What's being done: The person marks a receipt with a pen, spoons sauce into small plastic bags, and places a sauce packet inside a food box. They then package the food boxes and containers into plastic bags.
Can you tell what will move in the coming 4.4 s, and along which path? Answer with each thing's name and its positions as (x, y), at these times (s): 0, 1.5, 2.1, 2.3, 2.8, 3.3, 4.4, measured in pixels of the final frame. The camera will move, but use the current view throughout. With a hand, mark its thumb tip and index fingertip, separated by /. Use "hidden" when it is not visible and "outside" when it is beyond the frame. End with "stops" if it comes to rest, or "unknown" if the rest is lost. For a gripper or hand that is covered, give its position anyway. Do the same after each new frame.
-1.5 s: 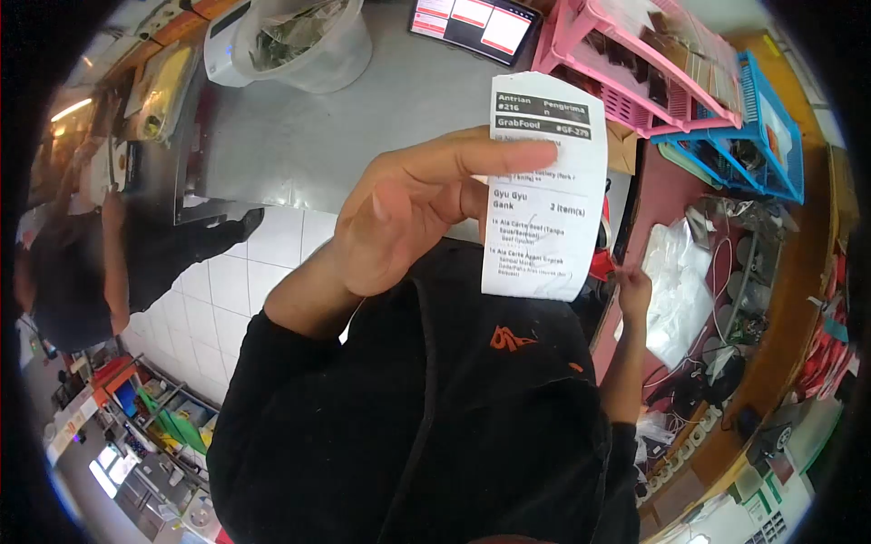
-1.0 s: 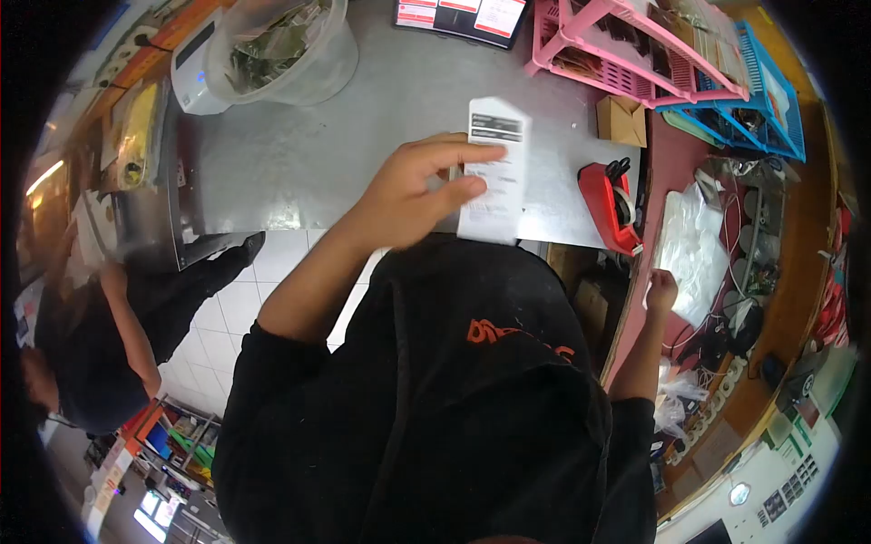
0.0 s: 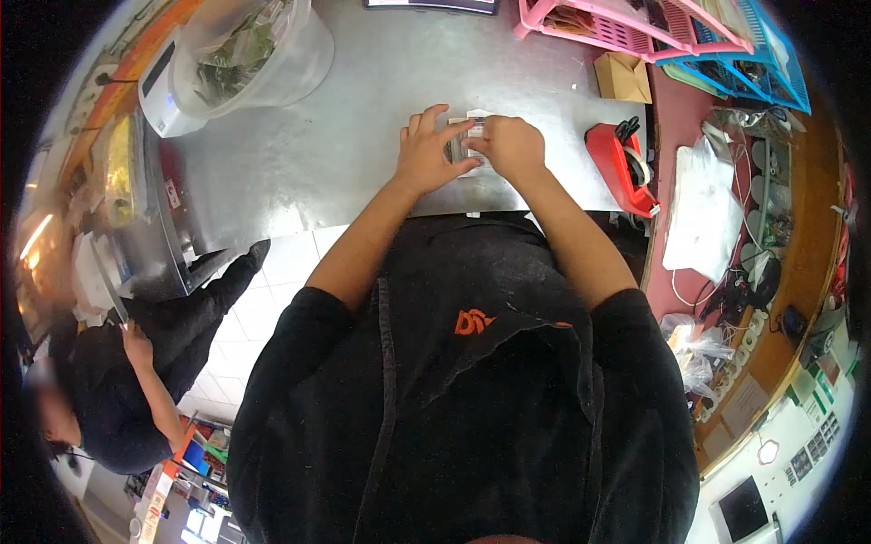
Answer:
white printed order receipt: (476, 133) (552, 167) (582, 195) (563, 188) (497, 157) (490, 172) (395, 120)
small clear lidded container: (463, 141) (482, 174) (498, 191) (468, 193) (408, 160) (384, 173) (436, 130)
left hand: (474, 161)/(472, 121) (423, 157)/(477, 47) (452, 181)/(509, 57) (414, 167)/(504, 65) (290, 124)/(435, 45) (421, 236)/(429, 55) (354, 131)/(385, 73)
right hand: (472, 140)/(493, 138) (629, 210)/(576, 140) (629, 160)/(623, 142) (643, 180)/(646, 174) (648, 187)/(651, 188) (664, 208)/(666, 212) (665, 200)/(666, 207)

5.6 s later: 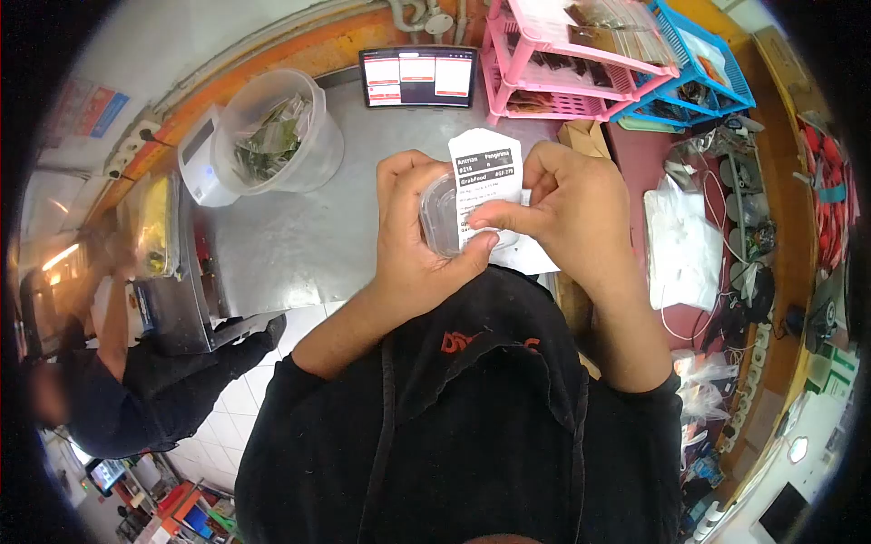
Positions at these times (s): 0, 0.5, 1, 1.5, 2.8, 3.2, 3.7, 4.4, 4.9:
white printed order receipt: (487, 194) (472, 203) (440, 199) (454, 214) (470, 222) stops
small clear lidded container: (446, 215) (435, 214) (465, 212) (446, 214) hidden hidden hidden hidden hidden
clear plastic bag: hidden hidden hidden hidden (701, 255) (760, 284) (764, 307) (730, 254) (440, 267)
left hand: (482, 232)/(452, 166) (485, 244)/(453, 162) (471, 232)/(454, 156) (467, 217)/(452, 193) (592, 230)/(585, 203) (647, 226)/(647, 197) (768, 276)/(762, 266) (716, 282)/(708, 220) (339, 304)/(316, 298)
right hand: (479, 220)/(530, 187) (600, 218)/(536, 158) (488, 324)/(514, 187) (564, 320)/(560, 313) (705, 257)/(704, 258) (770, 285)/(769, 286) (797, 262)/(794, 247) (747, 281)/(736, 259) (427, 293)/(437, 279)

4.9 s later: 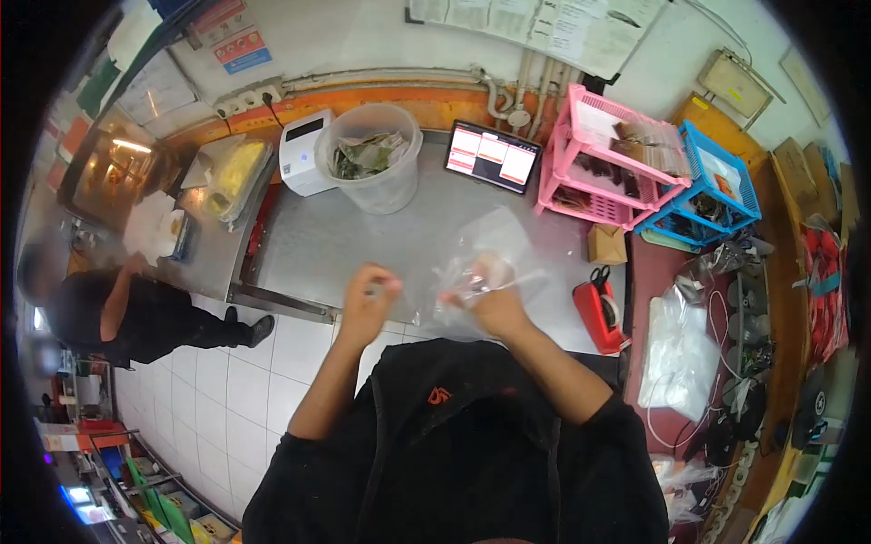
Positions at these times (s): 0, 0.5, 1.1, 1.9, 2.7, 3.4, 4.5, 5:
clear plastic bag: (470, 272) (402, 268) (384, 241) (492, 232) (649, 347) (668, 368) (663, 372) (423, 291)
left hand: (383, 275)/(366, 265) (367, 267)/(358, 271) (298, 223)/(289, 231) (430, 247)/(431, 246) (627, 305)/(623, 291) (653, 375)/(655, 365) (645, 371)/(642, 361) (394, 307)/(371, 303)
right hand: (454, 287)/(465, 278) (436, 264)/(442, 265) (491, 265)/(496, 269) (529, 250)/(554, 221) (661, 422)/(659, 413) (740, 399)/(740, 400) (732, 396)/(737, 390) (547, 296)/(546, 274)

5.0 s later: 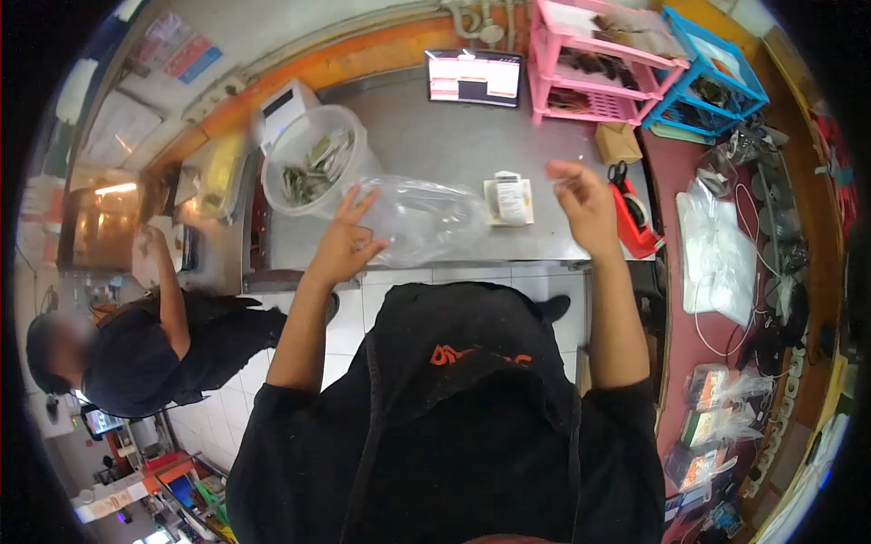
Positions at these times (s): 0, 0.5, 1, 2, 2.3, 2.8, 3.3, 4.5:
white printed order receipt: (512, 199) (501, 199) (572, 201) (568, 195) (568, 195) (568, 195) (565, 195) (387, 199)
small clear lidded container: (501, 200) (490, 200) (568, 202) (563, 188) (563, 188) (563, 188) (562, 193) (384, 199)
white food box with yellow lettering: (508, 203) (508, 203) (508, 203) (442, 187) (398, 217) (414, 208) (399, 206) (399, 206)
clear plastic bag: (415, 220) (384, 240) (365, 242) (392, 206) (396, 210) (398, 211) (401, 216) (377, 201)
left hand: (388, 246)/(363, 248) (363, 271)/(348, 274) (341, 264)/(333, 269) (384, 238)/(374, 238) (367, 247)/(357, 245) (365, 248)/(352, 245) (366, 225)/(344, 221) (329, 195)/(325, 199)
right hand: (551, 192)/(543, 167) (507, 213)/(490, 175) (553, 201)/(583, 175) (454, 209)/(442, 151) (409, 232)/(385, 190) (424, 219)/(409, 202) (553, 197)/(576, 176) (444, 218)/(458, 210)

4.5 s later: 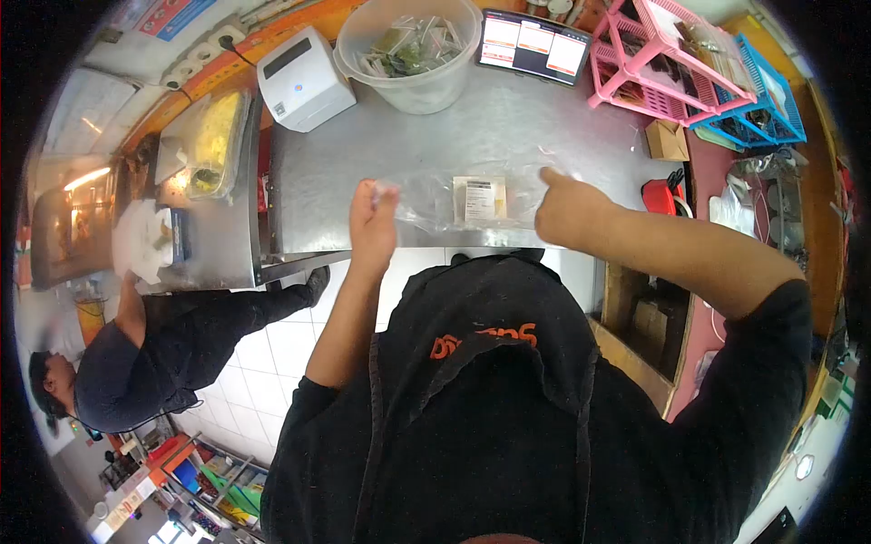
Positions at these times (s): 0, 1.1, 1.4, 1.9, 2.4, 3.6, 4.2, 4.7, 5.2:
white printed order receipt: (480, 199) hidden hidden hidden (508, 190) (577, 159) hidden hidden hidden
small clear lidded container: (478, 199) hidden hidden hidden (495, 195) (577, 193) hidden hidden hidden
white food box with yellow lettering: (479, 200) hidden hidden (461, 208) (433, 200) (544, 178) (644, 193) (668, 189) (672, 205)
clear plastic bag: (470, 201) (490, 210) (502, 231) (536, 238) (592, 224) (626, 192) (677, 182) (676, 179) (675, 190)
left hand: (401, 187)/(395, 191) (476, 213)/(478, 184) (487, 209)/(490, 178) (430, 186)/(469, 175) (393, 210)/(458, 138) (497, 157)/(537, 131) (644, 165)/(634, 146) (684, 199)/(683, 171) (678, 184)/(669, 185)
right hand: (549, 229)/(562, 221) (478, 205)/(480, 189) (478, 204)/(480, 175) (484, 207)/(471, 210) (607, 206)/(501, 116) (632, 177)/(603, 111) (689, 197)/(682, 139) (675, 193)/(671, 174) (738, 184)/(736, 175)

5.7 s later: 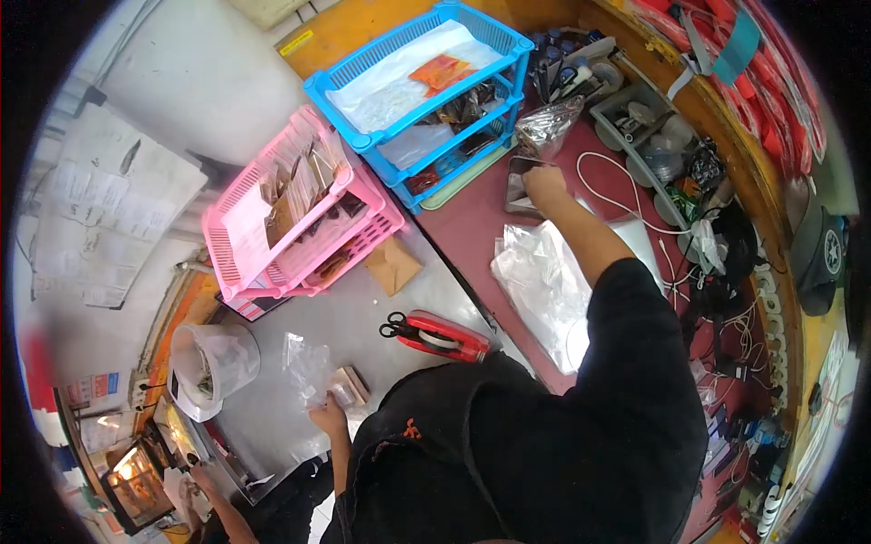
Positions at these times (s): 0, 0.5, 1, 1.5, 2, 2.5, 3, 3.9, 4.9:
white printed order receipt: hidden hidden hidden (345, 386) hidden hidden hidden outside hidden
white food box with yellow lettering: (347, 388) (349, 385) (348, 385) (344, 390) (336, 397) (328, 405) (319, 414) outside (584, 505)
clear plastic bag: (324, 378) (312, 381) (316, 383) (329, 396) (339, 423) (313, 419) (283, 413) outside (541, 523)
thin white cable tie: hidden (527, 191) (535, 160) (332, 375) hidden hidden hidden outside (567, 536)
left hand: (327, 390)/(323, 391) (326, 379)/(332, 381) (324, 380)/(332, 385) (335, 393)/(335, 385) (322, 419)/(322, 415) (323, 421)/(323, 414) (304, 415)/(310, 409) outside (534, 510)/(540, 502)
right hand: (534, 182)/(533, 183) (532, 184)/(535, 181) (551, 167)/(551, 163) (333, 366)/(333, 365) (337, 401)/(334, 399) (325, 421)/(322, 410) (313, 442)/(309, 438) outside (571, 540)/(573, 536)

